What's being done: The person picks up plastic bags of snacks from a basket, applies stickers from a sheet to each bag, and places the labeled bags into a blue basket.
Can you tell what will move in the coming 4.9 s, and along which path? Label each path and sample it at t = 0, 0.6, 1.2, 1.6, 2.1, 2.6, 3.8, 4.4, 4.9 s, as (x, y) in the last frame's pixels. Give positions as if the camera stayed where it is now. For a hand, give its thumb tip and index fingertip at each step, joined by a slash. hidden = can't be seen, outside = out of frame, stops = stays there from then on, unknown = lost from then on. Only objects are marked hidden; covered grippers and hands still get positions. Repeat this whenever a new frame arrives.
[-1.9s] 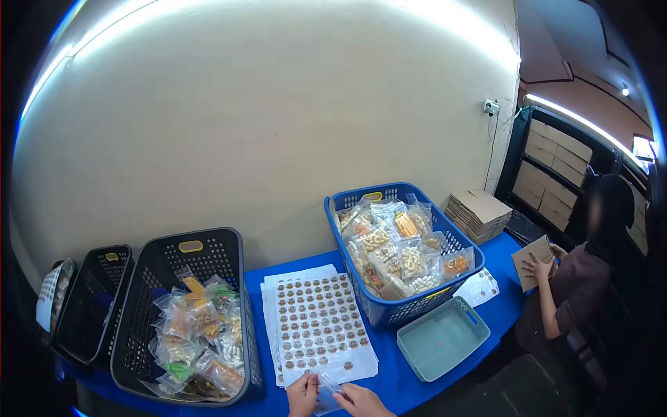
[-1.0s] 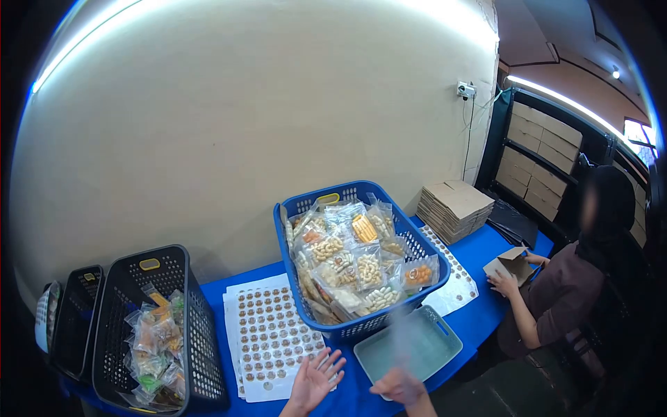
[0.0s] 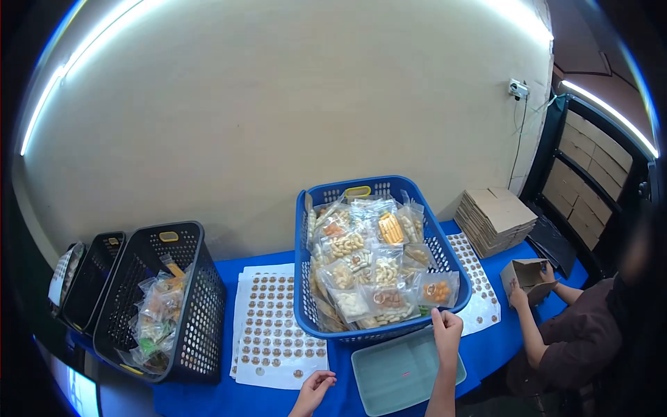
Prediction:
clear bag of brown square snacks: (170, 299) hidden hidden (166, 302) (141, 290) (240, 383) (120, 362) (92, 365) (101, 374)
left hand: (331, 379)/(333, 376) (254, 374)/(257, 368) (149, 310)/(151, 304) (161, 306)/(160, 293) (137, 290)/(140, 284) (170, 353)/(189, 349) (119, 374)/(125, 362) (99, 375)/(99, 365) (105, 386)/(108, 375)
right hand: (435, 311)/(437, 329) (382, 364)/(386, 351) (294, 403)/(307, 390) outside/(333, 411) (268, 411)/(282, 401) (246, 405)/(246, 398) (273, 375)/(285, 361) (269, 378)/(276, 364) (269, 377)/(278, 360)

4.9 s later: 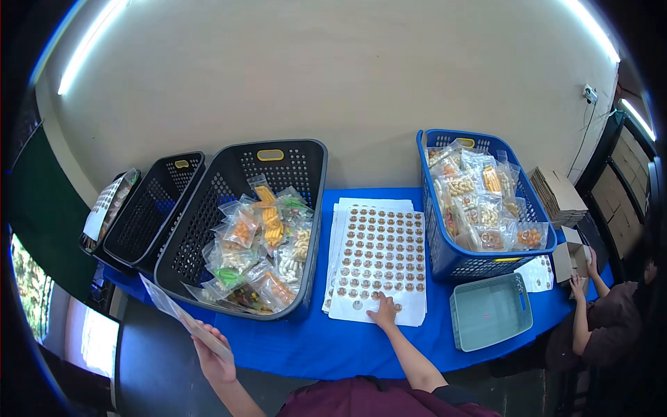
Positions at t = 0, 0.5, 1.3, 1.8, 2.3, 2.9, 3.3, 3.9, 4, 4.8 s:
clear bag of brown square snacks: (190, 321) (356, 335) (382, 329) (410, 322) (437, 316) (456, 314) (464, 316) (475, 317) (486, 312) (462, 315)
round brown sticker: (376, 296) (384, 306) (403, 331) (415, 325) (444, 317) (462, 317) (470, 319) (480, 323) (490, 318) hidden
left hand: (191, 339)/(197, 320) (348, 346)/(352, 332) (379, 334)/(385, 331) (411, 337)/(410, 324) (435, 324)/(435, 320) (458, 327)/(455, 321) (466, 329)/(461, 319) (468, 325)/(467, 321) (479, 324)/(477, 319) (458, 319)/(457, 315)
right hand: (368, 312)/(380, 293) (369, 317)/(373, 304) (409, 332)/(408, 324) (418, 326)/(426, 317) (442, 321)/(451, 314) (462, 318)/(462, 314) (469, 312)/(465, 310) (480, 317)/(473, 313) (489, 314)/(483, 310) (463, 315)/(458, 312)

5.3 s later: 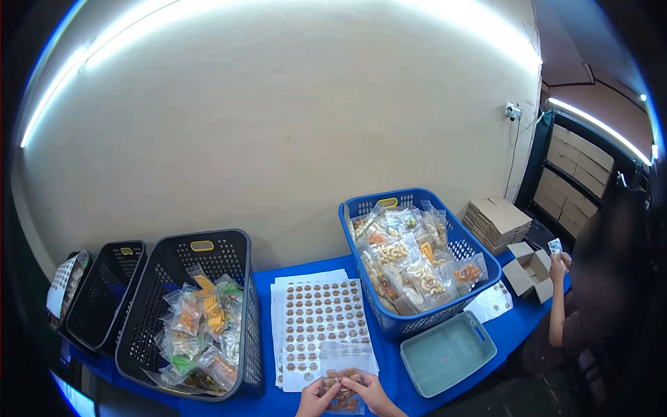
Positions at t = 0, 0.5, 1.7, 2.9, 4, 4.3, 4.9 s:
clear bag of brown square snacks: (344, 379) (324, 400) (327, 412) (295, 415) (427, 377) (441, 368) (429, 378)
round brown sticker: hidden (327, 400) outside outside (427, 382) (442, 372) (428, 385)
left hand: (337, 386)/(340, 381) (318, 397)/(321, 393) (320, 416)/(320, 413) (291, 412)/(294, 414) (422, 388)/(422, 383) (435, 376)/(434, 373) (415, 365)/(421, 368)
right hand: (345, 381)/(339, 377) (325, 406)/(323, 400) (335, 414)/(335, 413) outside (433, 375)/(427, 376) (446, 373)/(441, 369) (438, 388)/(436, 374)

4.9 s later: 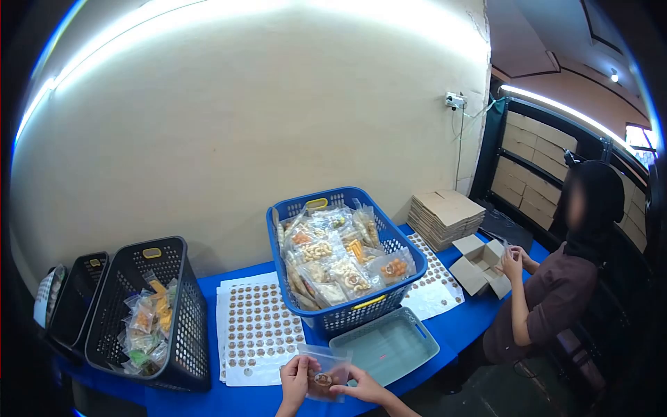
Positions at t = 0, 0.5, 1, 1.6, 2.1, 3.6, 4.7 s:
clear bag of brown square snacks: (324, 374) (315, 383) (321, 373) (332, 381) (329, 375) (377, 336) (333, 371)
round brown sticker: (323, 381) hidden hidden hidden hidden (380, 337) hidden
left hand: (305, 358)/(315, 362) (310, 375)/(313, 373) (315, 359)/(319, 361) (344, 377)/(342, 371) (323, 368)/(323, 368) (321, 376)/(336, 375) (333, 373)/(335, 369)
right hand: (333, 385)/(335, 371) (321, 379)/(326, 378) (348, 381)/(352, 378) (341, 374)/(350, 374) (334, 379)/(343, 377) (405, 354)/(401, 352) (352, 385)/(350, 383)

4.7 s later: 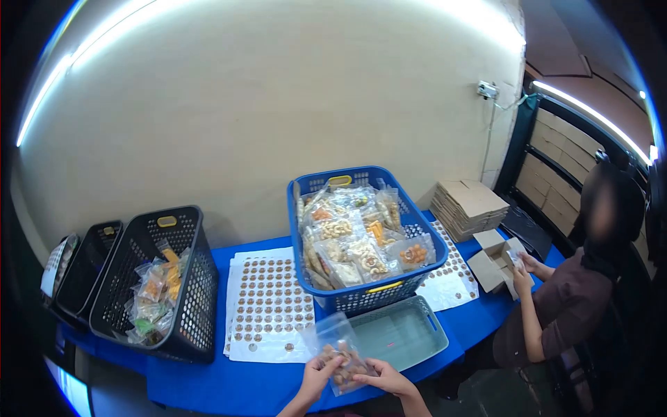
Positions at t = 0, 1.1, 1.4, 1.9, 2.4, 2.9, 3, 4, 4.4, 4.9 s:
clear bag of brown square snacks: (339, 354) (371, 270) (371, 270) (371, 270) (371, 270) (371, 270) (371, 270) hidden hidden hidden
clear bag of yellow sticks: (173, 279) (173, 279) (173, 279) (173, 279) (172, 282) (165, 273) (186, 305) (238, 371) (128, 338) (116, 370)
left hand: (339, 359)/(342, 355) (174, 332)/(178, 325) (152, 272)/(154, 271) (175, 316)/(175, 300) (176, 306)/(174, 299) (154, 289)/(139, 277) (176, 318)/(160, 303) (231, 383)/(234, 375) (124, 346)/(129, 338) (112, 377)/(117, 370)
right hand: (357, 373)/(356, 371) (321, 334)/(320, 331) (285, 363)/(299, 336) (275, 402)/(293, 390) (278, 403)/(290, 390) (283, 395)/(292, 386) (281, 388)/(285, 383) (235, 395)/(234, 383) (245, 365)/(246, 359) (255, 354)/(261, 335)

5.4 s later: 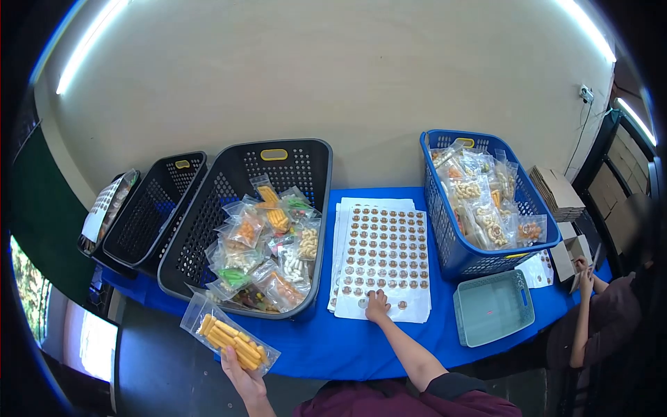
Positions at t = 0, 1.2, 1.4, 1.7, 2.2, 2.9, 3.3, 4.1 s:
clear bag of yellow sticks: (229, 339) (366, 318) (368, 315) (381, 308) (446, 294) (509, 295) (516, 297) (520, 306)
round brown sticker: hidden (369, 321) (370, 319) (379, 313) (433, 304) (488, 307) (495, 308) (495, 319)
left hand: (226, 348)/(229, 338) (360, 325)/(366, 317) (368, 327)/(368, 318) (376, 320)/(375, 310) (432, 312)/(430, 302) (486, 305)/(483, 302) (490, 310)/(487, 303) (494, 322)/(488, 312)
right hand: (369, 309)/(370, 294) (380, 319)/(396, 288) (382, 317)/(399, 289) (389, 311)/(409, 285) (438, 305)/(434, 297) (495, 301)/(490, 302) (504, 301)/(497, 299) (504, 313)/(493, 305)

